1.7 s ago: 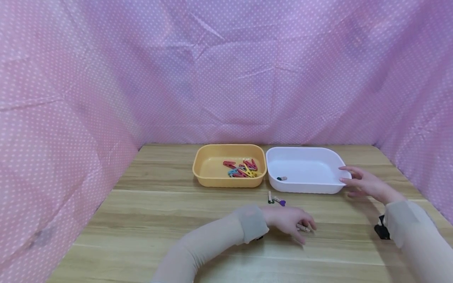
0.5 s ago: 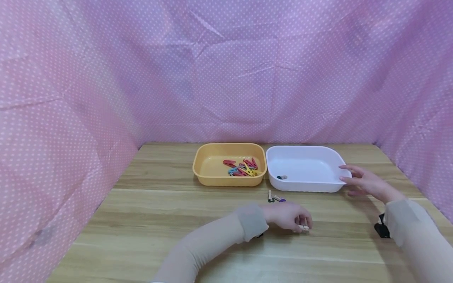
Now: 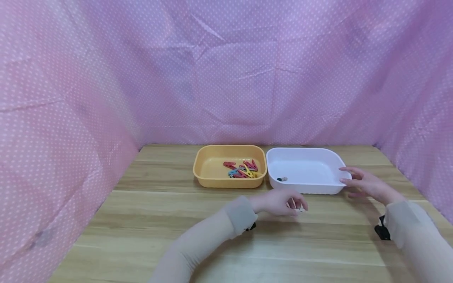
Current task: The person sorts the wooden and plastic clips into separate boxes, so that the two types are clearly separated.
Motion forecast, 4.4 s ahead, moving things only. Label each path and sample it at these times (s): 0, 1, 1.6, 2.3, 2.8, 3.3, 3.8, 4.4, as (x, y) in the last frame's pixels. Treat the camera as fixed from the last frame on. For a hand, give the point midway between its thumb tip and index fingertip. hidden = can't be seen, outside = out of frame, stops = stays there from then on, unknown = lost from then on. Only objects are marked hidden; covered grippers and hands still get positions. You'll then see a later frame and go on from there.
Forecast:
small pale wooden clip: (299, 209) (275, 176) (272, 160) (282, 154) (285, 158) (283, 178) hidden hidden
left hand: (303, 215) (276, 180) (274, 163) (284, 155) (288, 160) (285, 158) (286, 161) (283, 169)

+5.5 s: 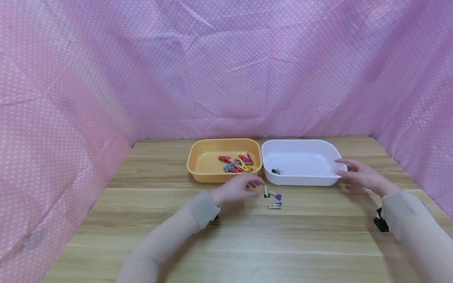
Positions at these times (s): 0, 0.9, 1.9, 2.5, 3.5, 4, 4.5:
wooden clip with blue decoration: (275, 206) (275, 206) (275, 210) (275, 212) (272, 198) (275, 190) (273, 184)
left hand: (262, 190) (275, 210) (279, 218) (275, 221) (273, 204) (276, 191) (275, 189)

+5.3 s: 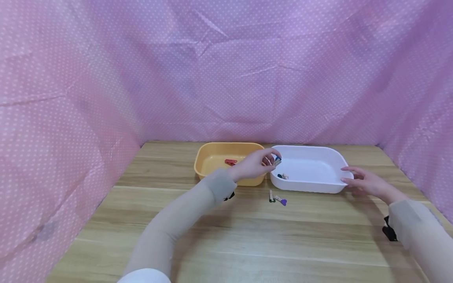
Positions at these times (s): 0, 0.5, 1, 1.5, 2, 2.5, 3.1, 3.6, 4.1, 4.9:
wooden clip with blue decoration: (277, 161) (281, 148) (284, 154) (286, 160) hidden hidden hidden hidden hidden hidden
left hand: (278, 164) (283, 151) (286, 158) (288, 165) (286, 162) (287, 163) (286, 170) (285, 185) (280, 196) (279, 204)

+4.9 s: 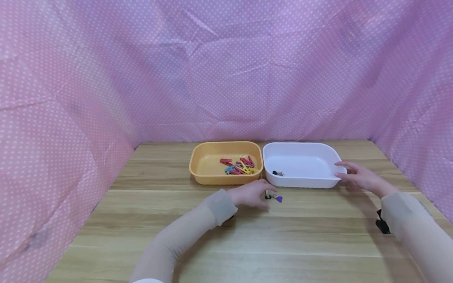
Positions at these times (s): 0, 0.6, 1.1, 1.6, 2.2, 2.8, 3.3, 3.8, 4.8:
wooden clip with dark green decoration: (268, 195) (267, 198) (267, 201) (267, 205) (267, 202) (269, 189) (270, 182) (268, 174) (266, 155)
left hand: (274, 201) (272, 203) (268, 205) (267, 208) (268, 205) (269, 191) (271, 185) (269, 178) (266, 158)

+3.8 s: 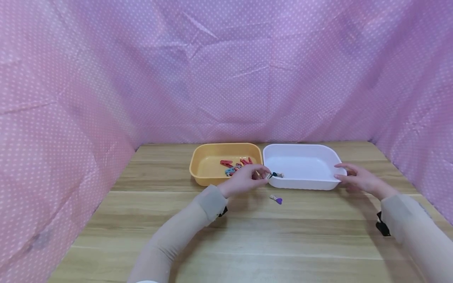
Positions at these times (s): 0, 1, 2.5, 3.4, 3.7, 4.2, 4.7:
wooden clip with dark green decoration: (268, 176) (267, 157) (276, 146) (281, 155) (281, 159) (282, 173) (282, 173)
left hand: (269, 180) (267, 161) (276, 147) (281, 156) (281, 159) (281, 159) (285, 164)

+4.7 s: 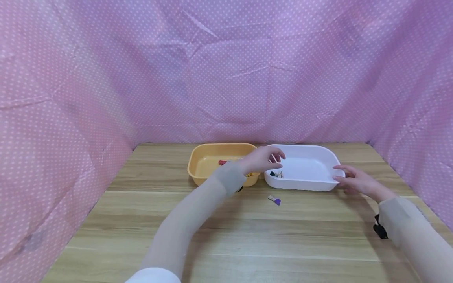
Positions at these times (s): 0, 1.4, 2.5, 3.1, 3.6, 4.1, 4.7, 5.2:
wooden clip with purple heart: (275, 200) (275, 200) (275, 200) (278, 205) (278, 210) (278, 208) (278, 188) (275, 169)
left hand: (283, 164) (282, 199) (280, 209) (279, 211) (278, 215) (278, 213) (279, 193) (275, 173)

